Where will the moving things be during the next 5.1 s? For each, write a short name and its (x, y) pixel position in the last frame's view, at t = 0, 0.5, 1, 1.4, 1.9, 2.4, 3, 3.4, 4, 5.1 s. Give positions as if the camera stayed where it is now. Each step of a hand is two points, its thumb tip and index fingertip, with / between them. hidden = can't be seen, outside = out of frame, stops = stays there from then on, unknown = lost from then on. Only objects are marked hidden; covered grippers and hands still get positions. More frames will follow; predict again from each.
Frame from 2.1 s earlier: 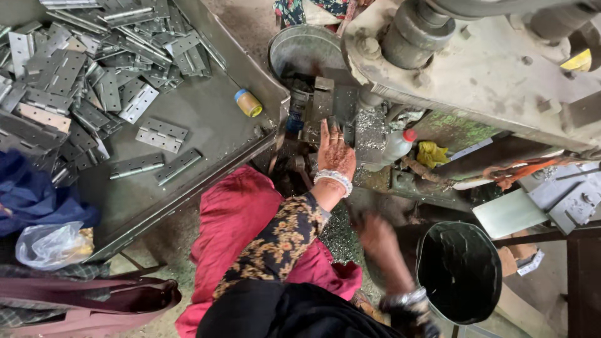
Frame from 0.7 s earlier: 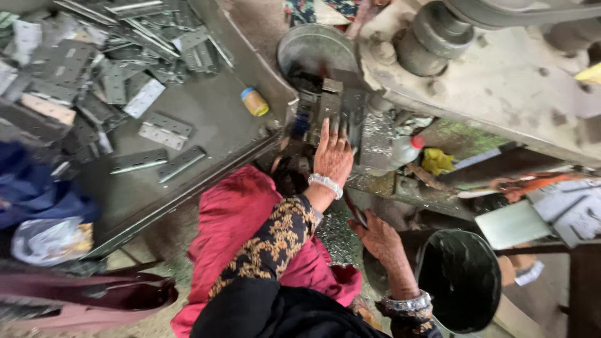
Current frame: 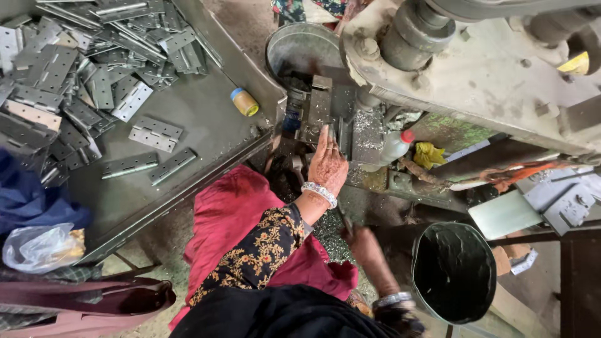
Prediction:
metal lever handle: (346, 222) (346, 221) (348, 214) (347, 210) (352, 212) (359, 199) (363, 197) (360, 197) (352, 211) (349, 209)
dark steel hinge: (339, 137) (337, 127) (340, 118) (341, 112) stops
grey steel hinge: (189, 58) (189, 58) (189, 58) (189, 58) (189, 58) (189, 58) (183, 42) (201, 76) (275, 144) (337, 148)
shiny steel hinge: (131, 100) (131, 100) (131, 100) (131, 100) (131, 100) (117, 77) hidden hidden (172, 142) (172, 142)
left hand: (335, 161)/(329, 148) (332, 151)/(332, 139) (318, 126)/(313, 108) (334, 143)/(333, 132) (331, 144)/(329, 128) (144, 88)/(128, 75) (202, 60)/(197, 36) (220, 86)/(217, 83) (274, 133)/(265, 125) (348, 169)/(350, 141)
right hand: (349, 231)/(349, 227) (346, 229)/(354, 228) (344, 228)/(357, 226) (357, 229)/(357, 219) (355, 226)/(368, 210) (374, 201)/(375, 197) (382, 195)/(384, 191) (374, 194)/(377, 188) (349, 222)/(367, 207) (342, 220)/(359, 206)

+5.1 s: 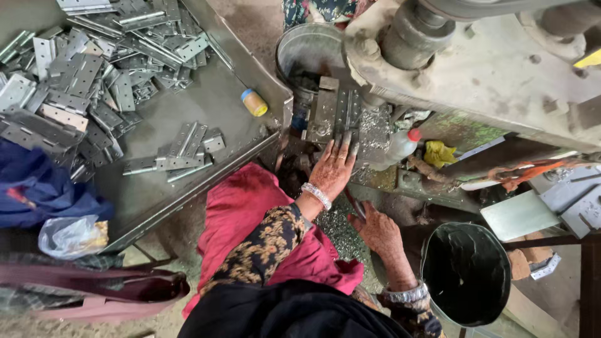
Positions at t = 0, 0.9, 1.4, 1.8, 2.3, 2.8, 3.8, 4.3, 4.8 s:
metal lever handle: (356, 207) (356, 206) (350, 219) (355, 219) (357, 206) (356, 215) (360, 209) (359, 209) (355, 220)
dark steel hinge: (348, 109) (348, 109) (349, 101) (352, 98) (350, 87) hidden hidden hidden hidden
grey steel hinge: (345, 146) (342, 144) (344, 137) (346, 131) (345, 119) (348, 107) (345, 132) (347, 133) (346, 122)
left hand: (355, 167)/(357, 140) (347, 158)/(340, 149) (351, 155)/(340, 138) (342, 150)/(340, 133) (341, 144)/(341, 131) (345, 136)/(344, 121) (348, 160)/(344, 162) (355, 150)/(349, 135) (349, 147)/(343, 133)
right hand: (349, 217)/(366, 204) (348, 219)/(356, 197) (350, 229)/(360, 230) (354, 228)/(358, 222) (353, 223)/(364, 224) (356, 225)/(362, 223) (354, 216)/(364, 206) (357, 219)/(363, 216) (359, 225)/(365, 222)

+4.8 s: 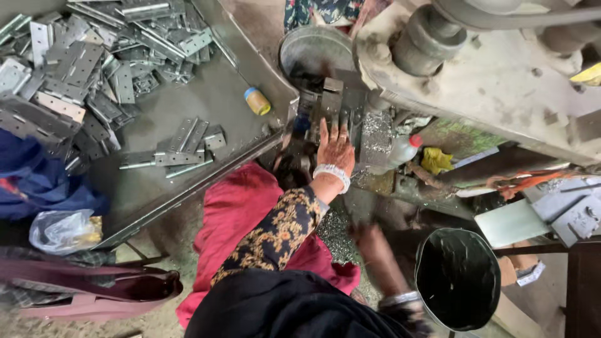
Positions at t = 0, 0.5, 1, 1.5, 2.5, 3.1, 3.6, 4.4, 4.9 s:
metal lever handle: (351, 222) (350, 220) (352, 221) (355, 204) (355, 211) (356, 214) (359, 208) (360, 207) (357, 216)
grey steel hinge: (347, 124) (345, 119) (347, 112) (351, 109) (351, 109) (352, 106) (352, 100) (355, 92) hidden
shiny steel hinge: (189, 135) (189, 135) (189, 135) (192, 133) (343, 147) (347, 142) (347, 135) (351, 125) (351, 122)
left hand: (350, 149)/(344, 136) (347, 147)/(344, 136) (346, 135)/(345, 118) (203, 134)/(195, 124) (344, 164)/(338, 155) (349, 161)/(345, 145) (347, 156)/(342, 149) (344, 154)/(344, 142) (344, 152)/(344, 137)
right hand: (355, 227)/(361, 224) (351, 230)/(359, 231) (347, 232)/(357, 230) (367, 207)/(375, 199) (348, 220)/(365, 211) (353, 225)/(359, 220) (359, 225)/(362, 218) (359, 223)/(358, 214) (352, 224)/(362, 226)

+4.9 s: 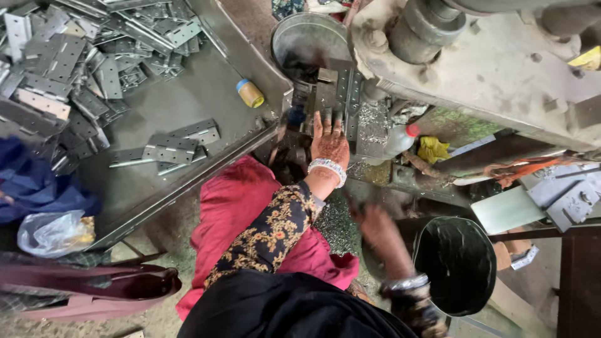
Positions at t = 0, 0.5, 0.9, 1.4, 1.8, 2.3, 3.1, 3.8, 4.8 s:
metal lever handle: (354, 207) (347, 214) (347, 214) (356, 197) (359, 201) (350, 207) (356, 199) (349, 214) (349, 195)
shiny steel hinge: (346, 111) (346, 106) (348, 98) (342, 155) (345, 127) (345, 127) (345, 107) (346, 104) (346, 102)
grey perforated steel hinge: (170, 148) (170, 148) (170, 148) (170, 148) (170, 148) (170, 148) (170, 148) (170, 148) (158, 155)
left hand: (339, 142)/(339, 126) (340, 135)/(341, 118) (343, 124)/(342, 110) (337, 168)/(341, 157) (356, 148)/(352, 144) (353, 144)/(342, 133) (339, 139)/(338, 126) (342, 128)/(344, 111) (157, 160)/(144, 144)
right hand: (349, 215)/(359, 216) (351, 217)/(360, 215) (350, 217)/(361, 210) (365, 189)/(377, 180) (355, 205)/(366, 193) (346, 218)/(358, 212) (357, 215)/(355, 198) (344, 226)/(352, 225) (357, 198)/(367, 191)

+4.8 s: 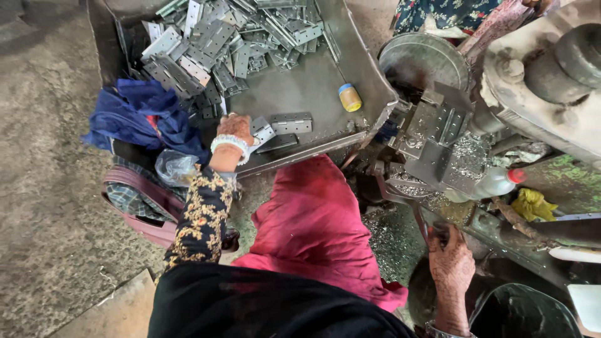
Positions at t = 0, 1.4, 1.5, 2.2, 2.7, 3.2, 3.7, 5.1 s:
metal lever handle: (422, 223) (426, 232) (423, 240) (420, 233) (424, 232) (411, 243) (431, 227) (432, 223)
grey perforated steel hinge: (257, 132) (432, 164) (434, 165) (434, 153) (441, 139) (449, 129) (444, 140) (427, 168)
left hand: (256, 137)/(250, 120) (431, 186)/(431, 178) (437, 193)/(433, 176) (415, 156)/(413, 140) (432, 162)/(432, 150) (436, 146)/(435, 137) (425, 185)/(429, 168) (424, 185)/(421, 172)
right hand: (429, 229)/(442, 226) (432, 231)/(455, 221) (418, 246)/(436, 239) (415, 250)/(420, 243) (418, 244)/(421, 251) (411, 250)/(415, 256) (446, 223)/(466, 218) (432, 223)/(445, 218)

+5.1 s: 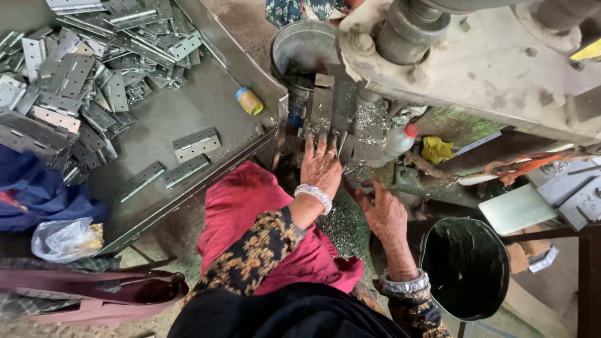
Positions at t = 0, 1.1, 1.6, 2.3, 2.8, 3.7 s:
metal lever handle: (355, 193) (357, 213) (359, 203) (353, 212) (360, 207) (356, 203)
grey perforated steel hinge: (334, 146) (338, 136) (341, 126) (343, 111) stops
left hand: (338, 161)/(333, 151) (345, 155)/(340, 139) (341, 151)/(335, 148) (338, 134)/(338, 118) (314, 139)/(315, 129) (202, 146)/(190, 135)
right hand: (355, 194)/(365, 185) (356, 224)/(370, 221) (357, 223)/(370, 225) (358, 224)/(369, 226) (360, 219)/(376, 218) (353, 220)/(368, 213)

